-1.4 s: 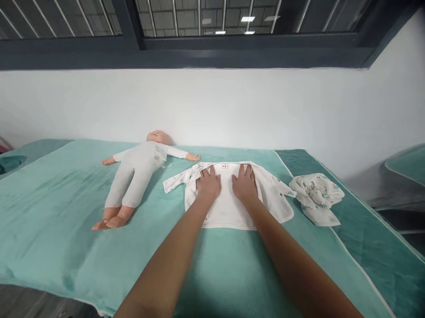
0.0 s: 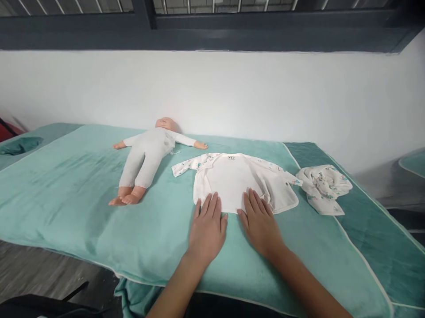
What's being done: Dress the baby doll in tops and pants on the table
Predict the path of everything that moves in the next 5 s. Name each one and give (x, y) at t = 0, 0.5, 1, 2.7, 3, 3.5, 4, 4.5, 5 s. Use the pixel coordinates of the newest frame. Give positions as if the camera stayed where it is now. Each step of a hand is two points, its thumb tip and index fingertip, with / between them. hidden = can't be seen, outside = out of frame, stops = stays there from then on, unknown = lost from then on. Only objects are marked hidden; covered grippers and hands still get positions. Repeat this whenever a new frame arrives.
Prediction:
left hand: (226, 217)/(223, 199) (200, 198)/(193, 197) (211, 189)/(211, 190) unknown
right hand: (240, 211)/(244, 194) (233, 216)/(233, 195) (211, 161)/(215, 155) (205, 173)/(204, 162) (203, 171)/(204, 161) (206, 168)/(207, 158) (264, 163)/(263, 162) (283, 168)/(290, 174) (301, 160)/(305, 161)

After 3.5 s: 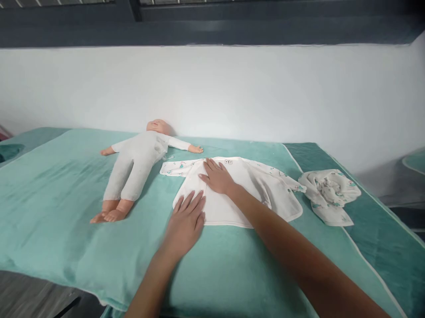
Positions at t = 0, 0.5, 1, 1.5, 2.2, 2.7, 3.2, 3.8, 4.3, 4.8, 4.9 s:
baby doll: (141, 154) (141, 154) (141, 154) (141, 154) (141, 154) (141, 154) (139, 155) (144, 155) (228, 167) (234, 177) (237, 178)
left hand: (203, 215)/(207, 199) (245, 222)/(247, 206) (292, 234)/(292, 218) (288, 231)/(292, 222) (287, 230)/(292, 221) (164, 181)/(169, 169) (116, 162)/(126, 167) (124, 154)/(139, 163) (214, 168)/(218, 164) (210, 173)/(216, 182) (208, 178)/(214, 183)
right hand: (201, 176)/(203, 164) (264, 169)/(263, 166) (285, 173)/(292, 179) (304, 166)/(308, 166) (275, 175)/(271, 167) (251, 171)/(250, 159) (163, 140)/(172, 137) (146, 131)/(154, 136) (218, 135)/(224, 138) (210, 145)/(215, 140) (192, 164)/(196, 157)

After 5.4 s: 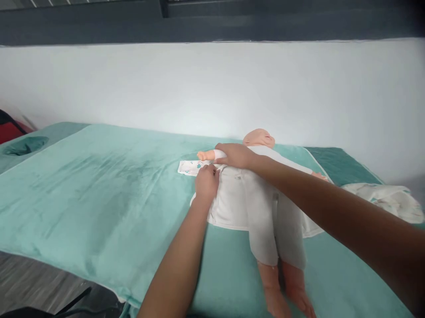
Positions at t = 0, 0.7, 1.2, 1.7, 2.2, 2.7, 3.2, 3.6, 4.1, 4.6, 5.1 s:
white printed baby top: (239, 198) (237, 198) (235, 200) (233, 201) (235, 197) (238, 195) (237, 196) (235, 195) (228, 178) (229, 177) (235, 176)
baby doll: (269, 184) (276, 186) (273, 184) (272, 185) (272, 183) (270, 181) (269, 177) (264, 176) (255, 178) (251, 180) (251, 181)
left hand: (217, 171)/(217, 173) (205, 164)/(204, 168) (222, 169)/(222, 173) (219, 171)/(218, 174) (219, 168)/(217, 171) (223, 168)/(222, 171) (234, 170)/(233, 173) (233, 165)/(232, 168) (235, 144)/(233, 147) (247, 145)/(245, 150) (235, 158)/(240, 156)
right hand: (214, 161)/(217, 157) (217, 170)/(227, 169) (223, 165)/(223, 164) (224, 166)/(222, 155) (262, 153)/(261, 145) (293, 162)/(294, 163) (291, 158)/(293, 151) (284, 158)/(287, 154) (280, 162)/(282, 154) (273, 165)/(277, 157) (272, 165)/(277, 158)

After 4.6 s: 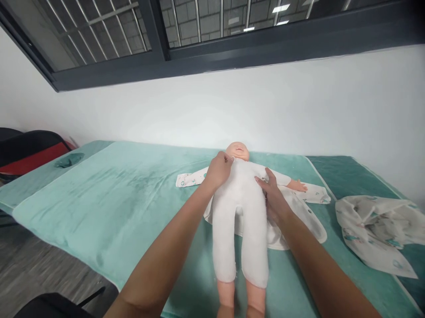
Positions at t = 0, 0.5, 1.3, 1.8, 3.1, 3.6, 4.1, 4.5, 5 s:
white printed baby top: (220, 187) (224, 187) (225, 186) (226, 188) (226, 192) (273, 208) (269, 203) (274, 201) (271, 199)
baby doll: (239, 190) (239, 191) (238, 190) (238, 190) (235, 191) (234, 189) (229, 188) stops
left hand: (231, 158)/(230, 163) (218, 171)/(223, 169) (177, 185)/(180, 173) (214, 223)/(213, 213) (255, 175)/(252, 167) (280, 180)/(284, 176) (262, 170)/(268, 170) (259, 177)/(264, 168) (267, 175)/(271, 165)
right hand: (255, 176)/(267, 168) (256, 176)/(267, 169) (256, 176)/(266, 168) (257, 175)/(265, 168) (294, 173)/(297, 173) (317, 170)/(312, 170) (300, 173)/(305, 181) (318, 161)/(316, 172) (293, 171)/(284, 166)

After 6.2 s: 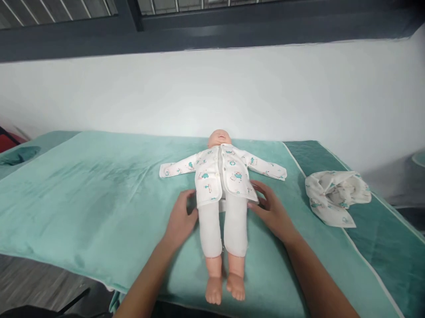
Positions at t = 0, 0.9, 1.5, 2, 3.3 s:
left hand: (197, 206)/(197, 193) (184, 217)/(189, 205) (188, 211)/(193, 205) (190, 210)/(195, 206) (168, 173)/(164, 164)
right hand: (249, 203)/(253, 182) (265, 200)/(262, 192) (281, 169)/(283, 162) (288, 166)/(289, 159) (230, 154)/(233, 159)

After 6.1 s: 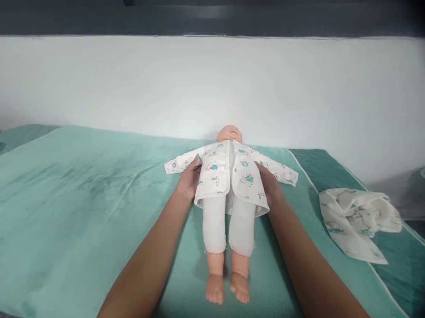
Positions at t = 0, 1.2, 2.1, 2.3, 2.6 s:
baby doll: (230, 177) (230, 177) (233, 191) stops
white printed baby pants: (359, 219) (359, 219) (349, 219) (336, 224) (292, 243)
left hand: (200, 157)/(208, 159) (176, 161)/(177, 154) (208, 198)/(216, 190) (220, 200)/(227, 191) (312, 283)/(296, 203)
right hand: (252, 164)/(244, 163) (307, 175)/(323, 168) (355, 202)/(368, 213) unknown

